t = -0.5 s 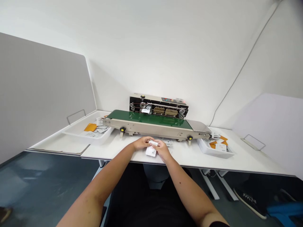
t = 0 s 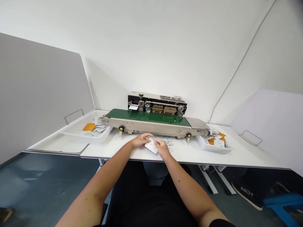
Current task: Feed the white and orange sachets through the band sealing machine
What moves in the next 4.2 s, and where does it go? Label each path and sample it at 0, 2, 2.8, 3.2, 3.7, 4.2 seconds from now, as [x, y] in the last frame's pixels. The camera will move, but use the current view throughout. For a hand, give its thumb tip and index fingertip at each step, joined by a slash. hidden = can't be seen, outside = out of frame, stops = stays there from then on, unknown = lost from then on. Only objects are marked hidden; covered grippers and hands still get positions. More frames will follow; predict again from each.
white sachet: [151, 146] hidden [155, 113] stops
white sachet: hidden [166, 152] [165, 148] [165, 155] [156, 147] [153, 146]

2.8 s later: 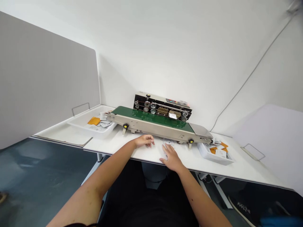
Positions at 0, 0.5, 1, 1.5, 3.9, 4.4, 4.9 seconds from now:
white sachet: [167, 151] [167, 158] [158, 148] [155, 147] [158, 112] stops
right hand: [162, 157]/[162, 146] [165, 165]/[161, 156] [162, 145]/[161, 143] [158, 146]/[158, 144] [171, 148]/[168, 146] [171, 148]/[169, 147] [169, 149]/[167, 143]

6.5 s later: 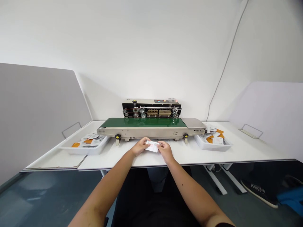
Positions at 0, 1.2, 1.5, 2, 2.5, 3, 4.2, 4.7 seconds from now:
white sachet: [152, 147] [150, 150] [164, 132] [174, 115] [155, 117] stops
white sachet: [164, 143] [164, 143] [164, 143] [164, 143] [164, 143] [155, 146] [154, 148] [151, 153]
right hand: [157, 144]/[157, 143] [153, 149]/[152, 148] [172, 131]/[172, 129] [179, 117]/[180, 116] [163, 138]/[162, 136] [157, 148]/[157, 144] [161, 144]/[160, 144] [157, 149]/[155, 146]

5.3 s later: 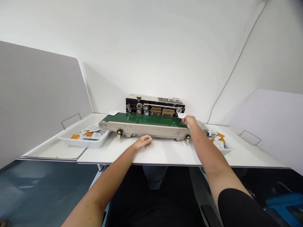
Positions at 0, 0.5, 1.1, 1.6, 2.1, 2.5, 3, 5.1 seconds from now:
white sachet: [181, 115] [166, 115] [166, 115] [166, 115] [166, 115] [166, 115] [166, 115] hidden
white sachet: hidden hidden [154, 139] [152, 142] [156, 144] [155, 144] [155, 147] [170, 112]
left hand: [152, 139]/[151, 141] [153, 142]/[153, 142] [151, 140]/[152, 141] [150, 141]/[151, 139] [154, 149]/[157, 142] [152, 142]/[155, 140] [153, 143]/[152, 142] [157, 145]/[155, 139]
right hand: [183, 117]/[184, 116] [167, 133]/[165, 129] [153, 143]/[154, 137] [152, 150]/[149, 146] [160, 139]/[157, 142] [157, 142]/[154, 139] [157, 143]/[156, 141] [174, 135]/[171, 132]

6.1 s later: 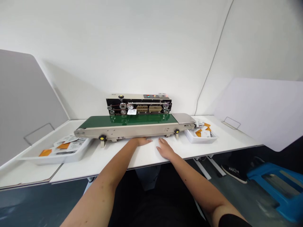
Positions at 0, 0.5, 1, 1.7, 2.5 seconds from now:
left hand: [152, 141]/[150, 137] [147, 153]/[150, 146] [142, 146]/[144, 149] [143, 145]/[144, 143] [141, 141]/[140, 140]
right hand: [157, 146]/[158, 139] [151, 140]/[152, 139] [142, 137]/[143, 136] [147, 144]/[147, 138] [148, 144]/[148, 140]

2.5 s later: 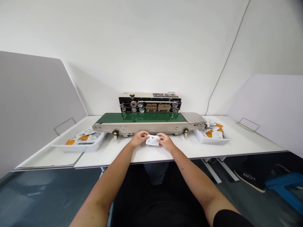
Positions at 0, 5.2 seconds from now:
bunch of white and orange sachets: [214, 131] [212, 122]
right hand: [157, 140]/[157, 136] [211, 123]/[214, 122]

